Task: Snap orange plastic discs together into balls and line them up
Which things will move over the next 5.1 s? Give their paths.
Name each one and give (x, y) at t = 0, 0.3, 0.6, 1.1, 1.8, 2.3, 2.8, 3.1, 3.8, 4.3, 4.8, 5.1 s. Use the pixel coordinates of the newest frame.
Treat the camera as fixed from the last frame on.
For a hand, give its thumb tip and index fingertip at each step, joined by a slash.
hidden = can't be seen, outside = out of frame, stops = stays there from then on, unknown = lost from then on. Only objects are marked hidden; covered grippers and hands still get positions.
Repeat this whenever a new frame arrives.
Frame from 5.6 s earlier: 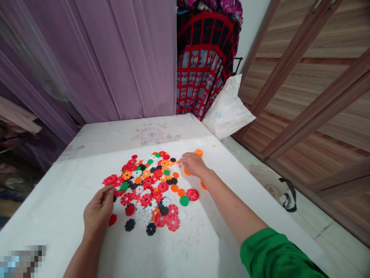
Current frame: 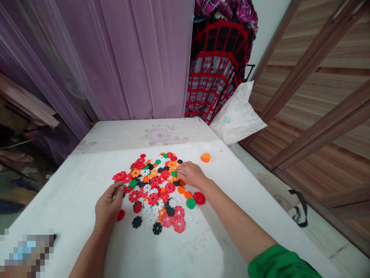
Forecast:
orange plastic disc: (173, 170) (173, 170) (173, 170) (172, 172) (183, 166) (195, 171) (195, 172) (195, 173) (195, 172) hidden hidden hidden
small green plastic disc: (174, 174) (174, 174) (176, 173) (171, 195) stops
right hand: (179, 174)/(176, 173) (173, 177)/(173, 174) (174, 174)/(175, 177) (171, 177)/(171, 172) (183, 171)/(183, 164) (198, 175)/(196, 169) (198, 176)/(196, 169) (198, 177)/(197, 171) (195, 174)/(193, 169) (179, 179)/(174, 177) (182, 178)/(182, 180) (176, 180)/(176, 175)

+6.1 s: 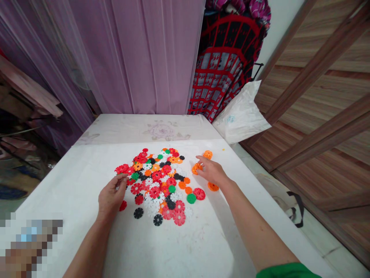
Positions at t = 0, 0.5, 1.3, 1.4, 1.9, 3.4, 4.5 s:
orange plastic disc: (179, 161) (179, 161) (179, 161) (179, 161) (179, 161) (178, 160) (197, 167)
right hand: (199, 170)/(195, 158) (199, 172)/(194, 160) (204, 169)/(199, 159) (204, 170)/(199, 160) (201, 164)/(194, 156) (179, 164)/(177, 157) (199, 172)/(195, 161)

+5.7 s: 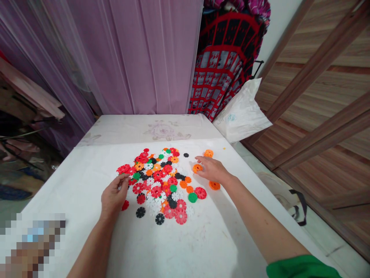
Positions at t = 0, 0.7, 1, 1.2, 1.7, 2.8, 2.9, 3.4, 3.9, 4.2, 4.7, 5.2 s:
orange plastic disc: (174, 160) (175, 160) (173, 159) (173, 158) (171, 159) (198, 167) stops
right hand: (200, 171)/(195, 159) (176, 164)/(175, 160) (172, 163)/(173, 160) (171, 163)/(172, 158) (171, 162)/(173, 156) (200, 170)/(197, 159) (200, 171)/(197, 159) (203, 170)/(200, 161) (210, 172)/(204, 163) (207, 172)/(201, 161) (206, 172)/(201, 161) (202, 160)/(196, 154)

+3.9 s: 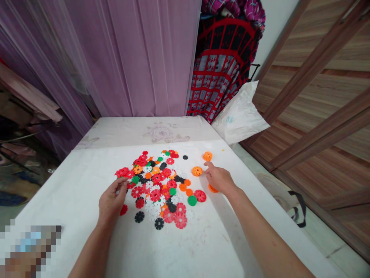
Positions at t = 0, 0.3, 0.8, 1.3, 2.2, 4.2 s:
right hand: (210, 174)/(204, 165) (206, 174)/(201, 163) (205, 174)/(200, 164) (201, 162)/(195, 156) (166, 169)/(167, 163) (190, 149)/(188, 149)

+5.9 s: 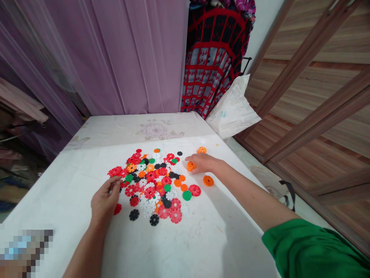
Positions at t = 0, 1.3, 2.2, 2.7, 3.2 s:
right hand: (192, 173)/(186, 161) (182, 179)/(181, 184) (179, 194)/(177, 201) (206, 187)/(206, 172) (203, 182)/(203, 170)

